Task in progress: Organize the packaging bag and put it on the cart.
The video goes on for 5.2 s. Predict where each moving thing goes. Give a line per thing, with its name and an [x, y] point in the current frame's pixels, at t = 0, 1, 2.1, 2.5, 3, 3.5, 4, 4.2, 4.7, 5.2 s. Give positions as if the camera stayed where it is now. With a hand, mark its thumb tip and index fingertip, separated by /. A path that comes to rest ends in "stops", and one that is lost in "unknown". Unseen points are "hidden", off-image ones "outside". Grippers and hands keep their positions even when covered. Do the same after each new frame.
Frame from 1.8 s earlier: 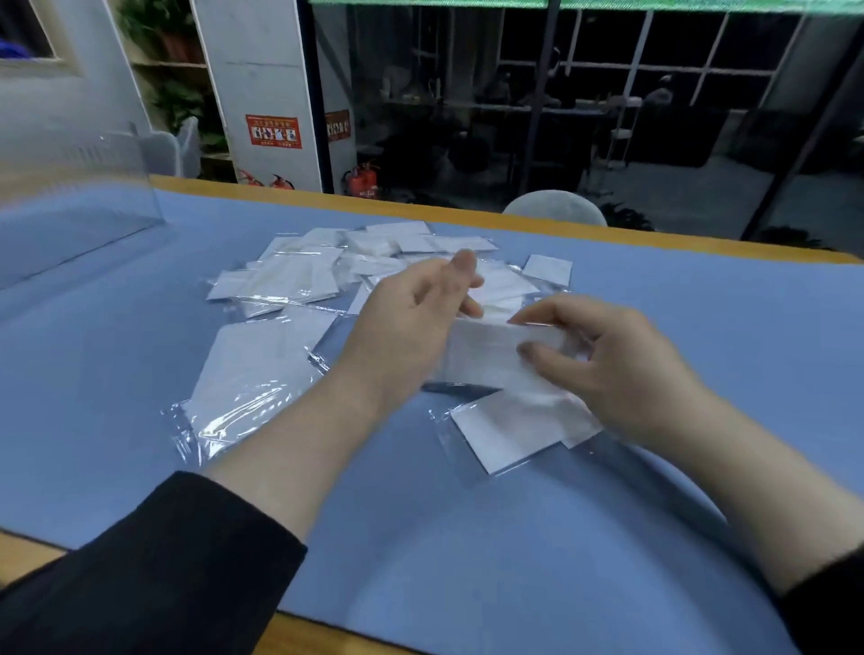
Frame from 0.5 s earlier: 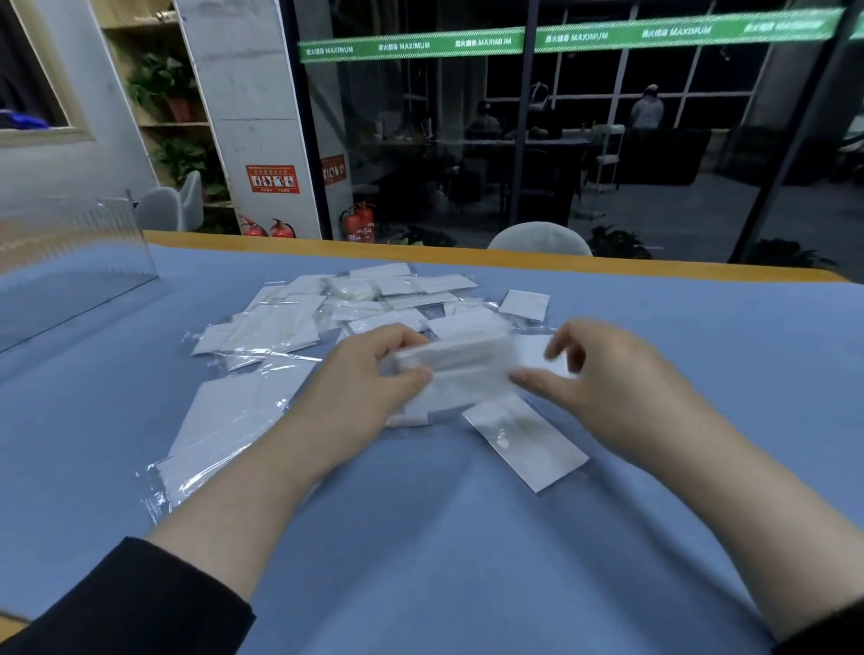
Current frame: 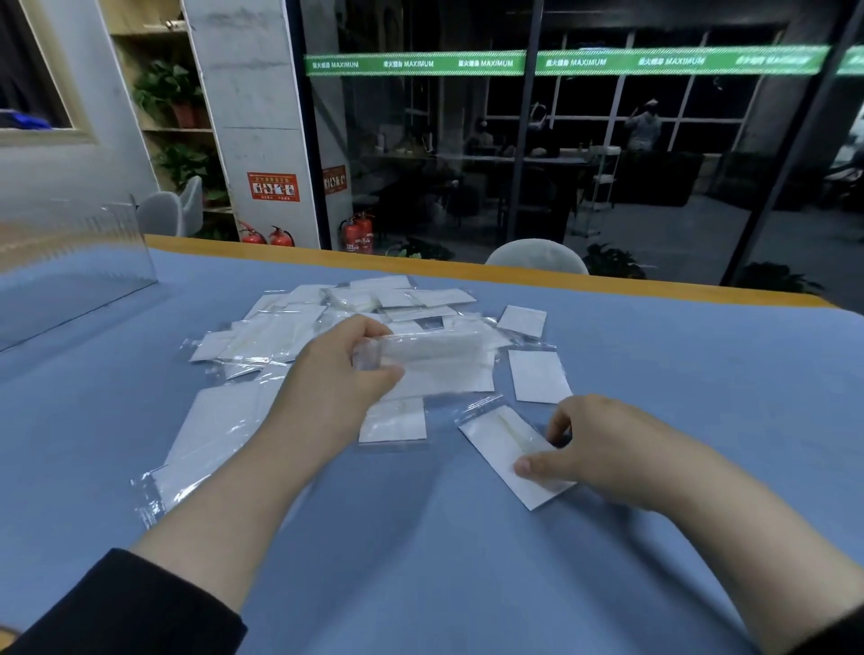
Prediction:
stack of white packets in clear plastic bags: [432, 365] [462, 406] [411, 359] [399, 369] [391, 379] [410, 361] [421, 413] [407, 414] [403, 395] [382, 402]
left hand: [399, 363]/[394, 344] [455, 354]/[455, 370] [268, 446]/[244, 377] [267, 435]/[209, 419] [266, 415]/[216, 378] [277, 393]/[249, 381] [313, 400]/[320, 359] [300, 393]/[295, 397] [344, 408]/[341, 408] [325, 305]/[363, 356]
right hand: [512, 462]/[554, 451] [483, 430]/[495, 396] [416, 393]/[430, 398] [411, 400]/[426, 406] [405, 408]/[415, 410] [419, 389]/[434, 396] [466, 424]/[457, 410] [467, 419]/[453, 419] [453, 403]/[457, 395] [416, 415]/[404, 362]

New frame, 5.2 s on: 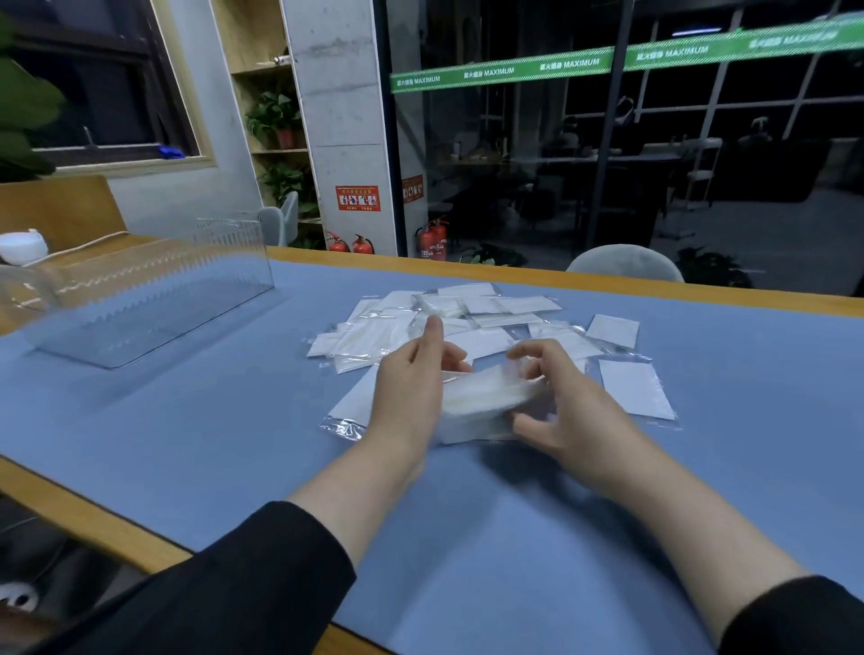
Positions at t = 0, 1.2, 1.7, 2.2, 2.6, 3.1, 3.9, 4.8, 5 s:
stack of white packets in clear plastic bags: [483, 402] [255, 271] [321, 299] [289, 279] [309, 301] [297, 302] [332, 291] [353, 353] [373, 417]
left hand: [434, 313]/[466, 359] [262, 266]/[260, 270] [323, 314]/[328, 318] [303, 288]/[307, 292] [299, 291]/[325, 299] [284, 273]/[299, 283] [330, 289]/[336, 281] [213, 269]/[291, 278] [318, 340]/[352, 376]
right hand: [513, 418]/[505, 367] [386, 323]/[400, 306] [357, 324]/[394, 334] [373, 289]/[401, 241] [393, 256]/[428, 238] [358, 268]/[362, 255] [339, 268]/[338, 270] [386, 371]/[367, 350] [395, 440]/[383, 398]

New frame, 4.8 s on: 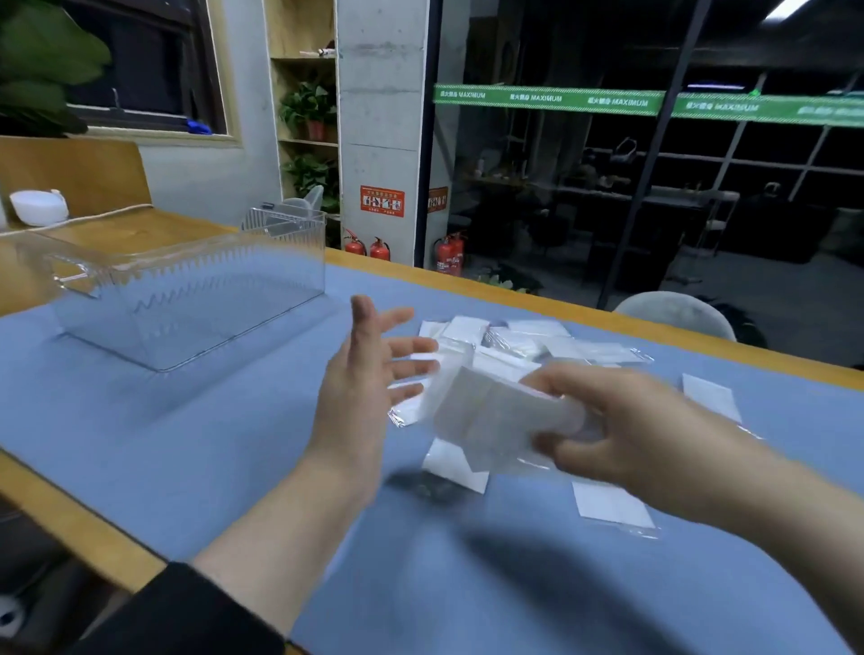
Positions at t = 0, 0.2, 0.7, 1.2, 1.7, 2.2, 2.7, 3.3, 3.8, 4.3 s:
stack of white packets in clear plastic bags: [499, 416] [517, 496] [563, 508] [450, 345] [381, 319] [375, 322] [376, 324] [368, 325] [411, 313] [657, 457]
left hand: [362, 300]/[418, 311] [459, 395]/[485, 438] [540, 437]/[534, 446] [463, 333]/[461, 326] [386, 307]/[388, 306] [380, 307]/[382, 305] [382, 309]/[384, 307] [369, 304]/[373, 304] [406, 291]/[419, 292] [581, 332]/[619, 365]
right hand: [539, 443]/[522, 417] [537, 526]/[529, 474] [574, 519]/[573, 472] [508, 354]/[504, 343] [483, 325]/[446, 309] [454, 338]/[419, 333] [463, 332]/[454, 330] [448, 282]/[441, 260] [413, 329]/[421, 306] [683, 495]/[668, 441]

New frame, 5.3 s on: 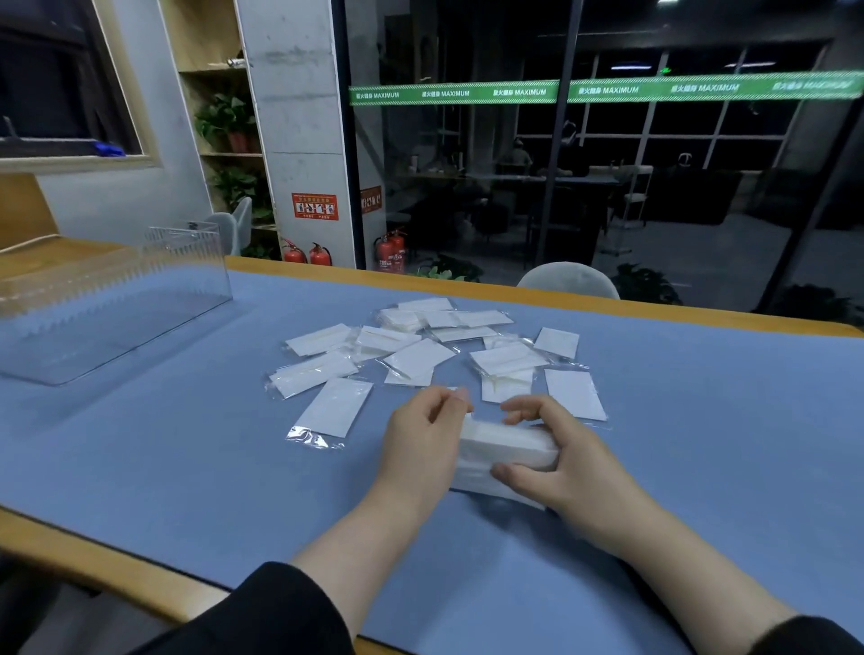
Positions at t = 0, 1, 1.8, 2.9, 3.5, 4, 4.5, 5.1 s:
stack of white packets in clear plastic bags: [499, 456] [320, 317] [328, 318] [573, 360] [546, 364] [606, 382] [622, 426] [625, 435]
left hand: [455, 385]/[469, 410] [336, 292]/[330, 299] [338, 301]/[334, 301] [586, 326]/[576, 348] [547, 335]/[532, 337] [623, 364]/[619, 351] [581, 323]/[594, 359] [582, 364]/[592, 392]
right hand: [496, 466]/[500, 414] [428, 317]/[416, 281] [410, 298]/[406, 304] [582, 345]/[574, 341] [689, 369]/[677, 373] [632, 376]/[652, 355] [640, 450]/[628, 394] [639, 459]/[634, 413]

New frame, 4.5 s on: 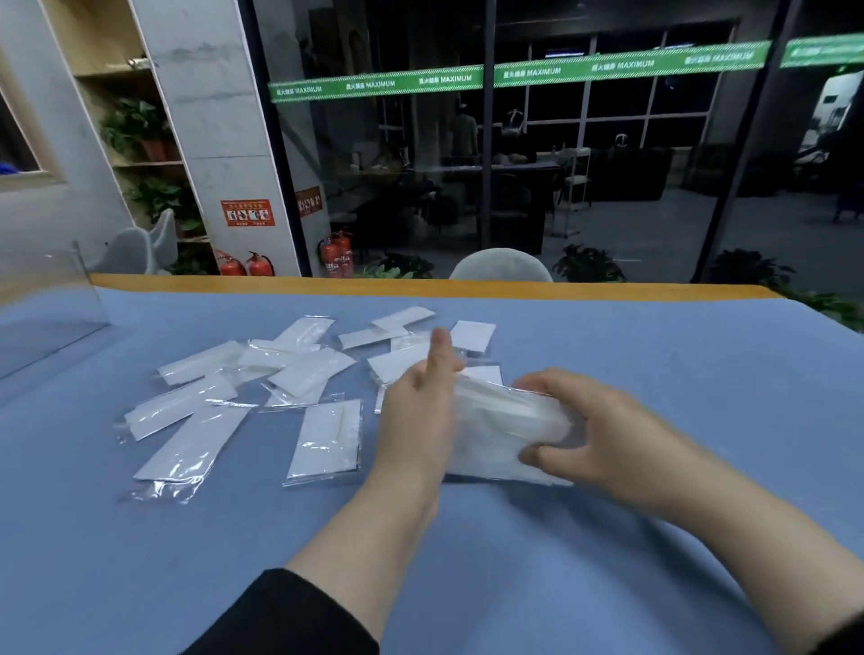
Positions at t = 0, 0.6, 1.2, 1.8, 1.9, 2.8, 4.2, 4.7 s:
stack of white packets in clear plastic bags: [502, 432] [512, 440] [628, 430] hidden hidden hidden hidden hidden
left hand: [441, 319]/[473, 357] [462, 363]/[477, 394] [634, 468]/[595, 374] unknown
right hand: [527, 457]/[509, 393] [529, 465]/[519, 414] [658, 477]/[652, 429] unknown

